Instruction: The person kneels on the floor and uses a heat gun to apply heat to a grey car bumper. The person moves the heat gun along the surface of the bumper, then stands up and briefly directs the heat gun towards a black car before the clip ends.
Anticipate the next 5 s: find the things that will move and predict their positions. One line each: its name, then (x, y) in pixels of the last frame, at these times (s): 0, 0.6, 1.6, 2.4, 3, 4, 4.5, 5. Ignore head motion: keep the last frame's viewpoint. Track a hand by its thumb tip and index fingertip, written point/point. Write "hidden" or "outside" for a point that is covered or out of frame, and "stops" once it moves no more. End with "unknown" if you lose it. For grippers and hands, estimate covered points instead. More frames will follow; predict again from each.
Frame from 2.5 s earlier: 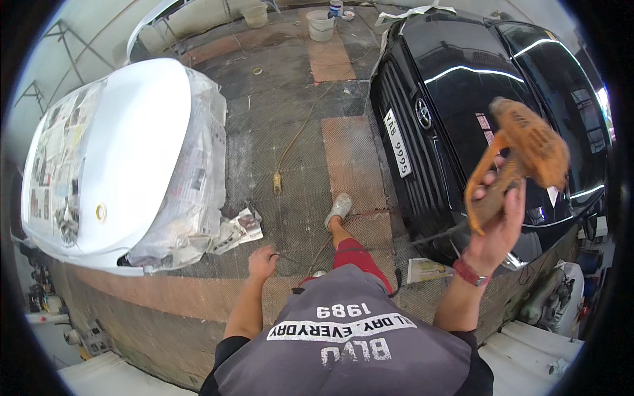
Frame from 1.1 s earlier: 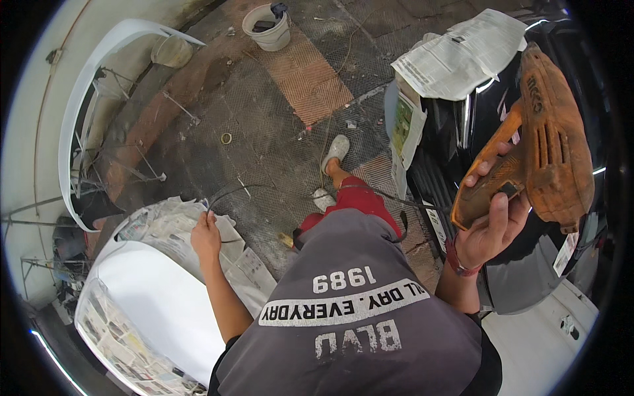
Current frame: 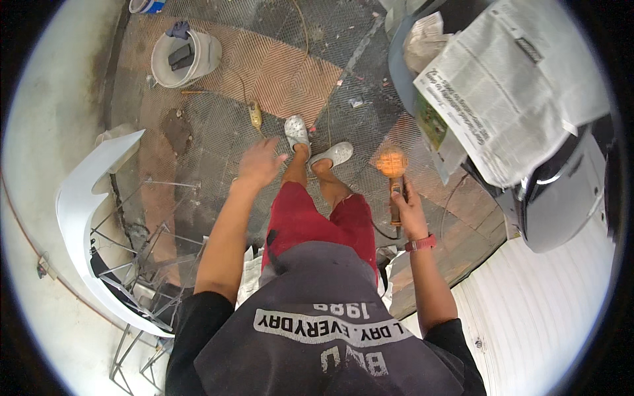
orange heat gun: (392, 166) (352, 127) (369, 114) (381, 126) (380, 114) (356, 24) (361, 20) (362, 37)
left hand: (284, 157)/(274, 137) (399, 84)/(394, 58) (394, 98)/(406, 85) (402, 64)/(395, 51) (359, 108)/(373, 98) (358, 32)/(358, 28) (363, 21)/(366, 29) (354, 49)/(359, 41)
right hand: (394, 194)/(400, 176) (360, 146)/(363, 129) (365, 127)/(367, 123) (372, 135)/(375, 130) (361, 121)/(373, 120) (380, 165)/(387, 161) stops

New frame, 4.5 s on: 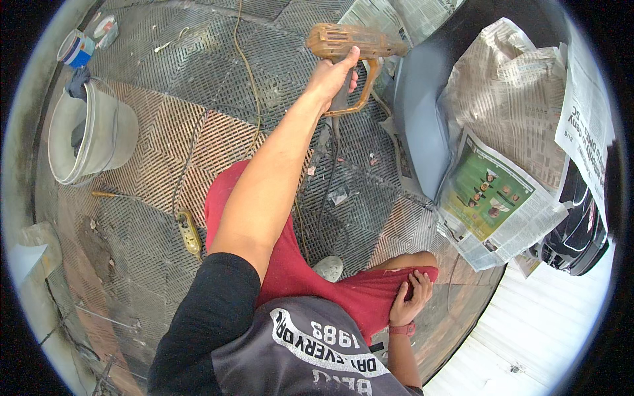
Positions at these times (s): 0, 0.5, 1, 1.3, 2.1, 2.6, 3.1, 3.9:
orange heat gun: (352, 48) (345, 86) (364, 184) (360, 134) (384, 211) (354, 101) (347, 67) (328, 65)
left hand: (358, 47)/(358, 66) (335, 107)/(340, 94) (342, 195)/(353, 181) (339, 152)/(346, 130) (385, 244)/(382, 209) (361, 133)/(354, 129) (364, 83)/(361, 84) (346, 80)/(343, 84)
right hand: (406, 284)/(411, 276) (407, 286)/(412, 277) (403, 284)/(407, 277) (403, 284)/(408, 277) (391, 260)/(391, 253) (387, 283)/(388, 277) (326, 361)/(329, 358) (334, 314)/(345, 307)

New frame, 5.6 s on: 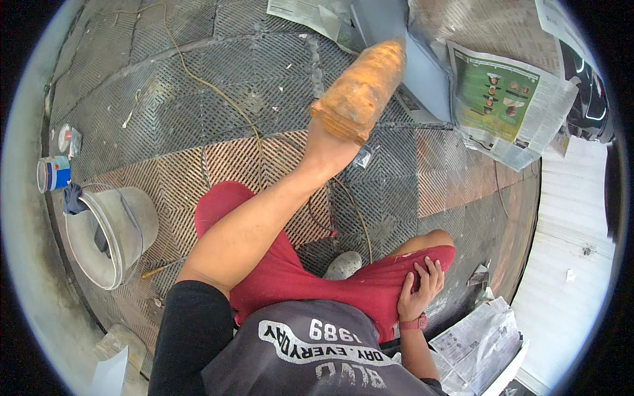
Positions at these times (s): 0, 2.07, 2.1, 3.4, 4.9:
orange heat gun: (361, 92) (363, 120) (359, 113) (377, 122) (326, 60)
left hand: (374, 117)/(364, 97) (371, 145)/(359, 125) (367, 137)/(355, 119) (382, 144)/(372, 127) (347, 90)/(340, 84)

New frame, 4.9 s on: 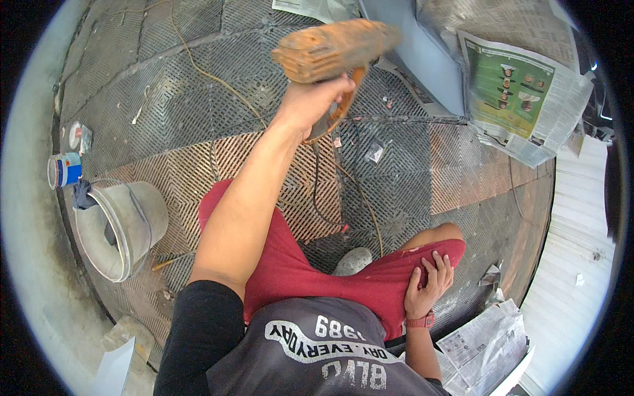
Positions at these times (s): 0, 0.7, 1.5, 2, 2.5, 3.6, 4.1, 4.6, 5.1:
orange heat gun: (332, 54) (321, 36) (366, 73) (431, 140) (401, 103) (313, 26) (304, 41) (299, 36) (315, 43)
left hand: (354, 86)/(347, 79) (352, 63)/(342, 57) (377, 102)/(367, 76) (419, 160)/(418, 133) (407, 131)/(400, 107) (350, 42)/(343, 43) (332, 44)/(329, 48) (326, 38)/(323, 41) (346, 60)/(338, 61)

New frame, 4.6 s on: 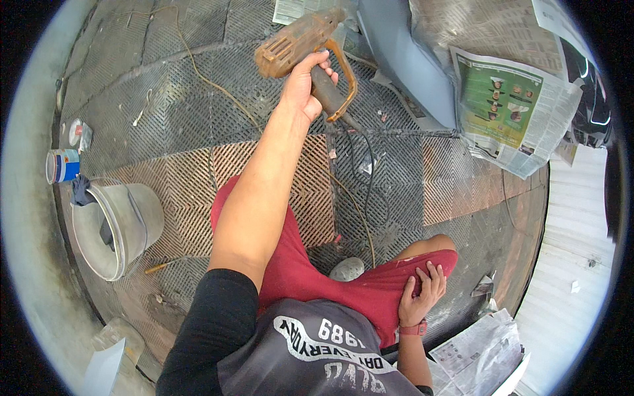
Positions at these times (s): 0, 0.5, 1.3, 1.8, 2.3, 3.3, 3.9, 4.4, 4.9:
orange heat gun: (300, 49) (314, 57) (342, 82) (373, 101) (357, 129) (455, 184) (443, 179) (388, 153) (331, 83)
left hand: (326, 52)/(323, 55) (344, 74)/(336, 75) (366, 109)/(359, 100) (340, 207)/(338, 178) (355, 238)/(361, 223) (352, 236)/(360, 213) (356, 231)/(356, 215) (352, 234)/(358, 221) (344, 249)/(352, 235)
right hand: (413, 279)/(419, 271) (413, 277)/(419, 269) (335, 148)/(348, 116) (382, 161)/(399, 134) (369, 183)/(383, 157) (416, 187)/(426, 184) (413, 195)/(421, 190) (382, 183)/(394, 173) (332, 115)/(349, 103)

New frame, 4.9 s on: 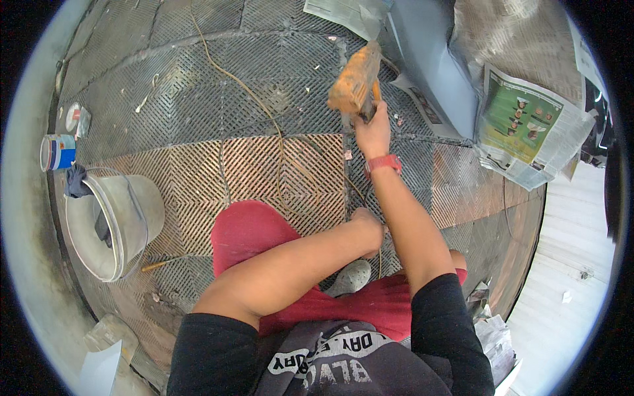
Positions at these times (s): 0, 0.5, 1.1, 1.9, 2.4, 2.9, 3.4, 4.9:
orange heat gun: (357, 82) (383, 128) (394, 142) (369, 110) (441, 185) (386, 116) (352, 58) (369, 122)
left hand: (359, 253)/(366, 239) (361, 249)/(365, 238) (365, 244)/(367, 237) (361, 250)/(365, 239) (359, 248)/(362, 236) (353, 256)/(360, 244) (409, 220)/(412, 212) (395, 261)/(406, 255)
right hand: (354, 116)/(372, 105) (376, 162)/(393, 152) (389, 173)/(404, 164) (368, 145)/(385, 134) (414, 185)/(416, 188) (369, 150)/(382, 134) (356, 107)/(374, 79) (365, 165)/(382, 143)

